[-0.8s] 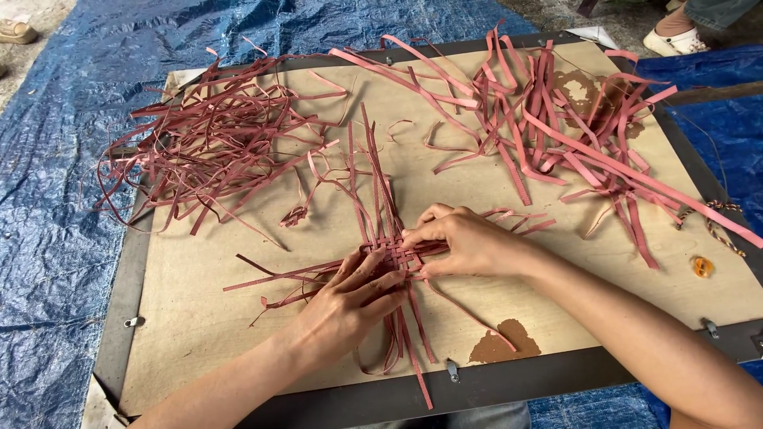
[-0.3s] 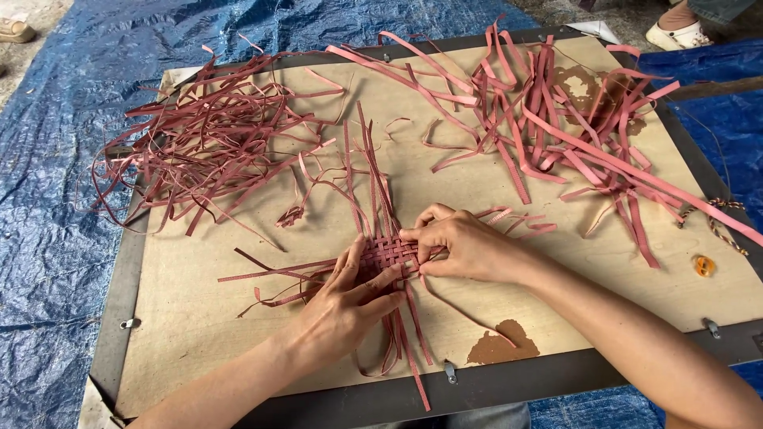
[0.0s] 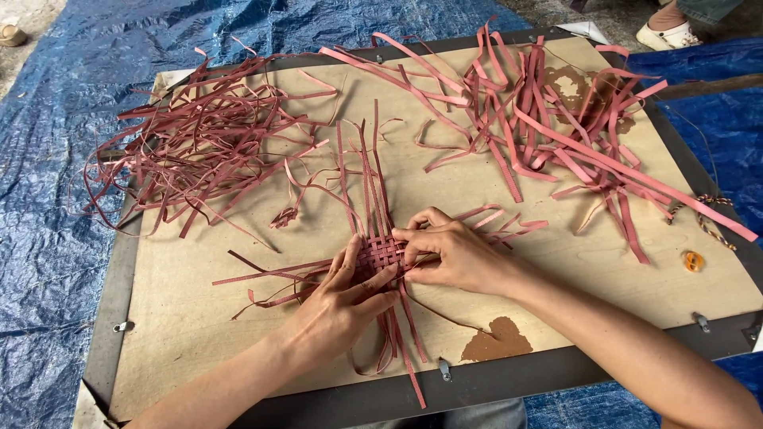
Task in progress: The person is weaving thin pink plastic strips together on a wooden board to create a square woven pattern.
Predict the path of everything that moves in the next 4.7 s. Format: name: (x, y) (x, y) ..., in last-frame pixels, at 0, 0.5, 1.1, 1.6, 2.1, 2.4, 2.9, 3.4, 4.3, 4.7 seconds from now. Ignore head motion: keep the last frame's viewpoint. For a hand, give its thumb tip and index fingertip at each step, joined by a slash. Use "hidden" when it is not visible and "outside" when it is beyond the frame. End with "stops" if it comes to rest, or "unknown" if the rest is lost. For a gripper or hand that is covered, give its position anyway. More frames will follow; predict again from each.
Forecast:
left hand: (375, 305)/(393, 290) (385, 306)/(382, 291) (391, 302)/(400, 271) (386, 307)/(405, 280) (385, 305)/(401, 280) (378, 305)/(404, 280) (381, 302)/(405, 272) (374, 301)/(404, 275) (375, 304)/(412, 278) (381, 305)/(406, 280)
right hand: (409, 277)/(418, 266) (412, 276)/(419, 269) (436, 286)/(425, 276) (429, 275)/(420, 276) (426, 304)/(420, 300) (433, 291)/(425, 286) (460, 269)/(450, 267) (467, 257)/(467, 250) (415, 264)/(406, 231) (421, 267)/(410, 241)

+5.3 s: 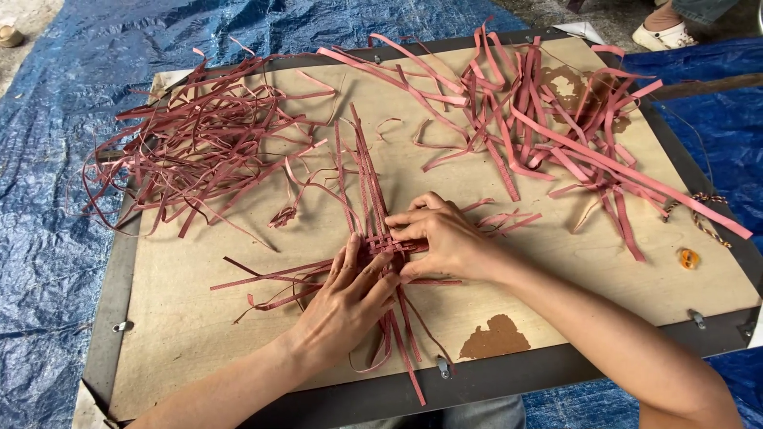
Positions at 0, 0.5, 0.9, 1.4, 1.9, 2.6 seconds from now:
left hand: (388, 302)/(393, 273) (393, 305)/(389, 252) (394, 300)/(399, 254) (391, 302)/(400, 255) (385, 300)/(371, 254) (363, 277)/(354, 282)
right hand: (406, 276)/(392, 247) (420, 259)/(398, 245) (409, 274)/(387, 231) (416, 273)/(419, 269) (412, 265)/(420, 263) (411, 264)/(419, 265)

